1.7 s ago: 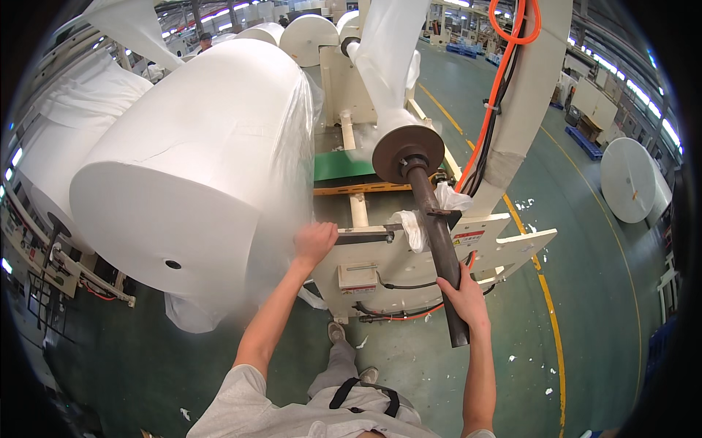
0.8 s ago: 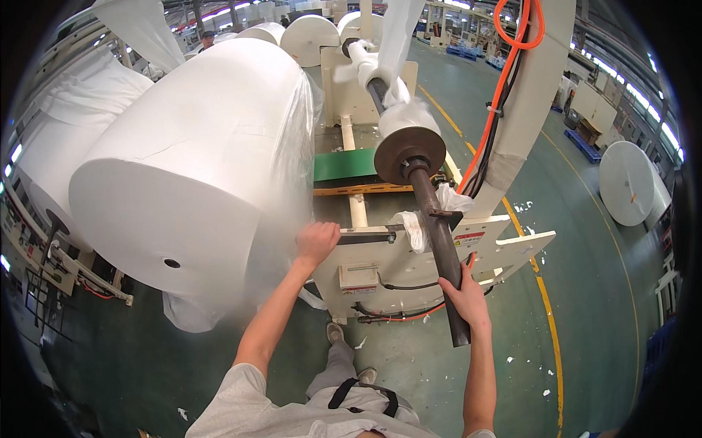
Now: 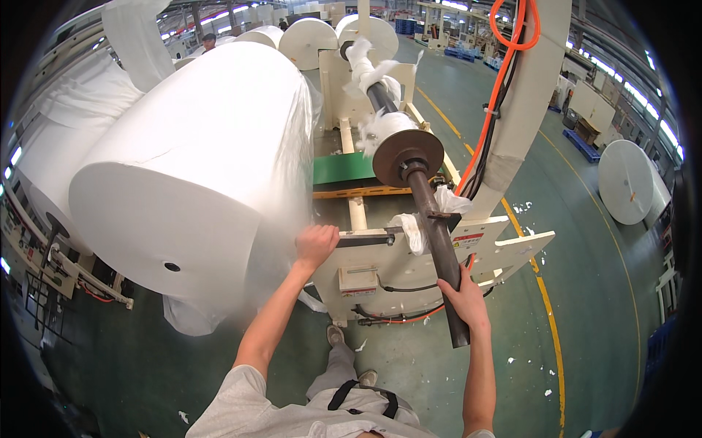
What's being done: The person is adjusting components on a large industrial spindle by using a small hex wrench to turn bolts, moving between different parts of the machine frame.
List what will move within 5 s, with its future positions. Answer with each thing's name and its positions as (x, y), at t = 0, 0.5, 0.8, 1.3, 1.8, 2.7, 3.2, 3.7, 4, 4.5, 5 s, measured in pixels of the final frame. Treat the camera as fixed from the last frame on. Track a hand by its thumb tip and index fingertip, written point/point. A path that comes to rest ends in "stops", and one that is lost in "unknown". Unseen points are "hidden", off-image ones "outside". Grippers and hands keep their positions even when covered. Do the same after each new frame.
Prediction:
small silver hex wrench: hidden hidden hidden hidden hidden hidden (378, 277) (370, 262) hidden hidden hidden
right hand: (440, 282)/(463, 265) (440, 282)/(462, 264) (440, 282)/(463, 264) (439, 291)/(464, 268) (448, 299)/(472, 282) (445, 298)/(468, 284) (442, 294)/(465, 281) (441, 292)/(465, 279) (441, 293)/(465, 281) (440, 292)/(464, 278) (459, 287)/(478, 270)

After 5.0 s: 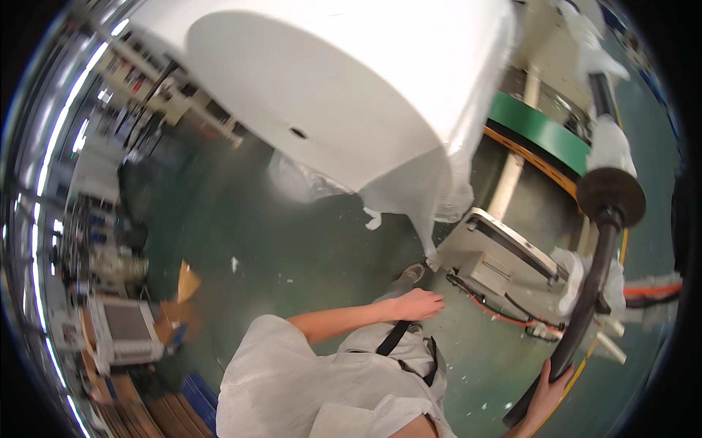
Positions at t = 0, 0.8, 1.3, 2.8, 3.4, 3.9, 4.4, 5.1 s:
black hex wrench: hidden hidden hidden (184, 101) (182, 149) (164, 162) (161, 170) (198, 310)
left hand: (435, 312)/(440, 306) (285, 285)/(285, 280) (226, 253)/(227, 252) (174, 185)/(176, 186) (165, 153)/(166, 155) (189, 150)/(193, 150) (188, 197)/(193, 197) (173, 248)/(169, 256)
right hand: (551, 362)/(572, 359) (519, 316)/(543, 315) (324, 232)/(337, 232) (185, 105)/(186, 101) (181, 149)/(185, 149) (162, 165)/(165, 163) (160, 177)/(163, 171) (195, 307)/(196, 307)

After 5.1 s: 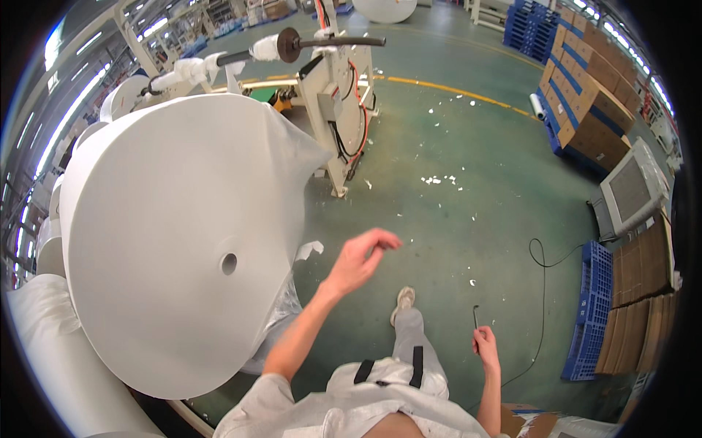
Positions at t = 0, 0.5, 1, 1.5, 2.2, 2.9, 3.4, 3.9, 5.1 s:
long steel spindle shaft with round flange: (298, 44) (298, 44) (298, 44) (298, 44) (295, 53) (285, 58) stops
black hex wrench: (476, 322) (434, 135) (407, 66) (383, 41) (375, 54) (370, 64) (367, 67) (318, 38) (278, 54)
left hand: (380, 247)/(393, 244) (384, 63)/(378, 57) (352, 57)/(354, 50) (362, 54)/(361, 56) (354, 50)/(357, 55) (349, 58)/(352, 64) (347, 62)/(350, 70) (323, 55)/(319, 52) (322, 60)/(318, 56)
right hand: (475, 329)/(474, 329) (433, 142)/(434, 147) (405, 68)/(411, 75) (383, 43)/(385, 49) (375, 54)/(375, 60) (370, 64)/(370, 72) (367, 66)/(367, 74) (317, 38)/(322, 42) (282, 54)/(283, 52)

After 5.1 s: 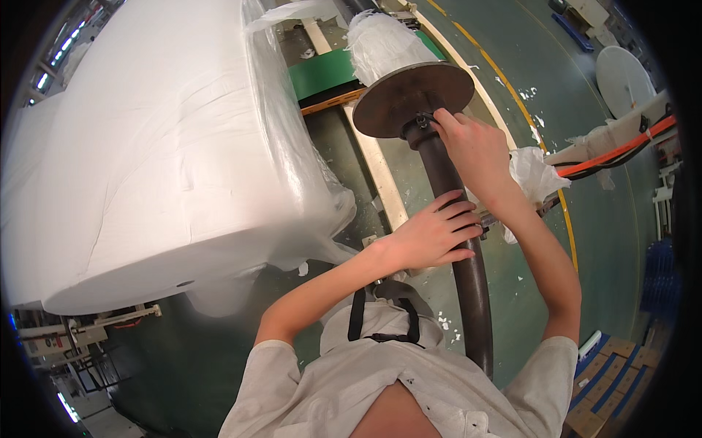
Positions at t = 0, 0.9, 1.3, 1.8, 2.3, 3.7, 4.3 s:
long steel spindle shaft with round flange: (424, 131) (430, 132) (427, 132) (438, 130) (434, 136) (441, 135) (442, 136)
left hand: (470, 256)/(478, 232) (470, 256)/(484, 236) (465, 252)/(482, 232) (456, 175)/(463, 166) (427, 121)/(432, 108) (469, 93)/(441, 104) (466, 88)/(442, 96)
right hand: (438, 128)/(446, 128) (452, 124)/(458, 116) (451, 121)/(453, 115) (454, 105)/(475, 114) (447, 117)/(472, 127) (460, 42)/(456, 67) (454, 40)/(455, 68)

